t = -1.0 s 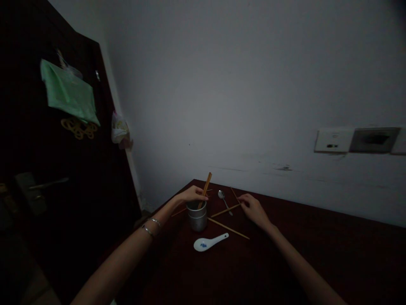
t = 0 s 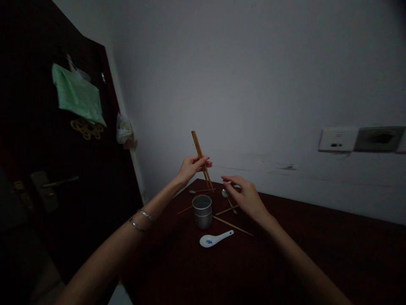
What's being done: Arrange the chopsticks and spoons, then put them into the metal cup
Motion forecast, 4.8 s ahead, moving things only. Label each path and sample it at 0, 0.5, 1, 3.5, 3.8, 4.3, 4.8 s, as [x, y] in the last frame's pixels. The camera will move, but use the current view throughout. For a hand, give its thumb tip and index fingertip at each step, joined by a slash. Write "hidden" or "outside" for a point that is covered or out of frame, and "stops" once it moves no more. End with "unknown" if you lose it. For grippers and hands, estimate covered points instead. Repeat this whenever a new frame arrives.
wooden chopstick: [201, 160] [204, 178] [165, 207] [175, 221] stops
wooden chopstick: [204, 160] [224, 186] [267, 250] [200, 264] stops
wooden chopstick: [230, 209] [230, 209] [230, 209] [230, 209] [234, 208] [235, 209] [240, 216]
left hand: [209, 159]/[210, 160] [208, 166]/[211, 169] [167, 212]/[164, 215] unknown
right hand: [226, 184]/[220, 179] [225, 193]/[225, 196] [265, 253]/[272, 257] [240, 211]/[236, 211] [238, 206]/[234, 208] [239, 207]/[236, 208] [249, 217]/[244, 217]

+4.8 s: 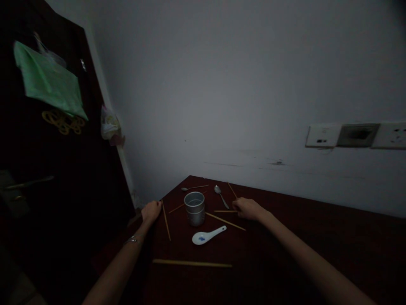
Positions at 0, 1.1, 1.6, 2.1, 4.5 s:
metal cup: [195, 209] [195, 209] [195, 210] [198, 202] [179, 190]
wooden chopstick: [233, 212] [241, 214] stops
left hand: [160, 202]/[158, 208] [162, 202]/[159, 208] [161, 203]/[159, 209] [180, 202]/[184, 192] unknown
right hand: [241, 212]/[236, 212] [198, 204]/[201, 179] [192, 211]/[196, 183] [196, 198]/[204, 178] [326, 243]/[315, 228]

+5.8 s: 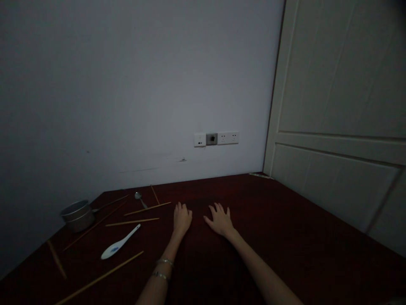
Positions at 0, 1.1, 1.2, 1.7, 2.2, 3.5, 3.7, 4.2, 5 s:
wooden chopstick: [148, 208] [148, 208] [148, 208] [148, 208] [148, 208] [148, 208] [148, 208] [148, 208] [140, 211]
left hand: [188, 211]/[185, 206] [190, 214]/[186, 208] [190, 214]/[186, 208] [190, 215]/[186, 209] [190, 215]/[186, 210] [118, 216]/[120, 217] [110, 230]/[115, 229] [114, 231]/[122, 225] [116, 227]/[118, 229]
right hand: [205, 216]/[210, 206] [208, 215]/[210, 208] [209, 215]/[210, 208] [210, 216]/[210, 209] [211, 218]/[211, 211] [175, 202]/[172, 201] [162, 205]/[160, 207] [150, 209]/[147, 210] [147, 211]/[148, 213]

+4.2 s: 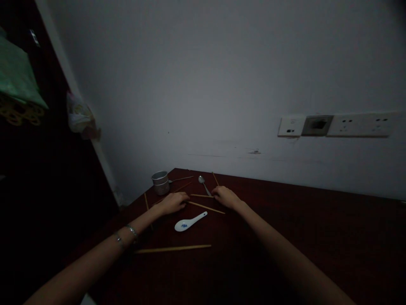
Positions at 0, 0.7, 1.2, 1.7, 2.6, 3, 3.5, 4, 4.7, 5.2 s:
wooden chopstick: [209, 197] [208, 196] [230, 192] [274, 209] [309, 257] [303, 246] [293, 234] [282, 238] [277, 244] [274, 249]
wooden chopstick: [204, 207] [205, 207] [212, 200] [283, 227] [308, 259] [301, 249] [295, 237] [283, 240] [277, 247] [273, 251]
left hand: [184, 204]/[190, 201] [186, 201]/[187, 204] [194, 188]/[196, 187] [249, 193]/[255, 191] [274, 212]/[278, 208] [273, 209]/[276, 205] [273, 195]/[272, 197] [276, 202]/[269, 204] [274, 209]/[268, 212] [270, 213]/[264, 217]
right hand: [216, 196]/[212, 196] [212, 196]/[212, 199] [226, 184]/[225, 186] [269, 196]/[266, 197] [290, 226]/[285, 225] [288, 222]/[284, 220] [286, 215]/[284, 211] [275, 221]/[272, 219] [270, 226]/[270, 227] [267, 228]/[274, 238]

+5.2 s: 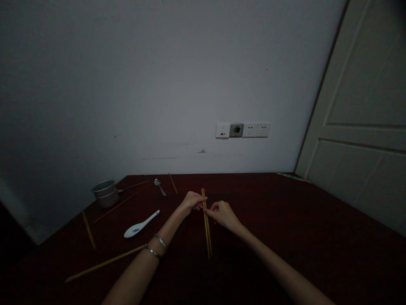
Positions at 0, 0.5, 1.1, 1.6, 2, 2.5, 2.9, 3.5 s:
wooden chopstick: [208, 223] [207, 225] [205, 226] [204, 229] [200, 233] stops
wooden chopstick: [206, 224] [204, 226] [203, 227] [203, 230] [198, 234] stops
left hand: [209, 198]/[205, 203] [208, 199]/[202, 206] [206, 203]/[203, 208] [199, 195]/[198, 202] [195, 197]/[197, 202] [198, 195]/[200, 199] [204, 183]/[204, 191] [96, 196]/[93, 206]
right hand: [205, 210]/[210, 216] [204, 214]/[206, 213] [202, 216]/[202, 214] [201, 219]/[204, 219] unknown

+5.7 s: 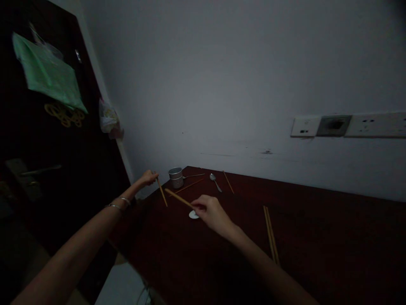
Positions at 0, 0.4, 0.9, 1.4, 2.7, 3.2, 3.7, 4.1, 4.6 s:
wooden chopstick: [162, 191] [182, 172] [251, 209] [270, 208] [270, 216] [271, 219] [270, 219] [272, 219] [274, 226]
wooden chopstick: [192, 207] [232, 189] [267, 202] [281, 208] [280, 216] [278, 219] [278, 220] [279, 219] [281, 227]
left hand: [159, 175]/[158, 181] [184, 151]/[179, 156] [254, 168]/[249, 175] [268, 172]/[264, 180] [269, 180]/[266, 187] [273, 183]/[271, 190] [273, 183]/[272, 190] [275, 184]/[273, 192] [283, 189]/[282, 196]
right hand: [196, 208]/[191, 206] [230, 182]/[228, 177] [264, 191]/[262, 187] [277, 195]/[274, 191] [273, 201]/[270, 199] [273, 203]/[268, 201] [273, 203]/[268, 202] [274, 202]/[269, 203] [276, 206]/[274, 210]

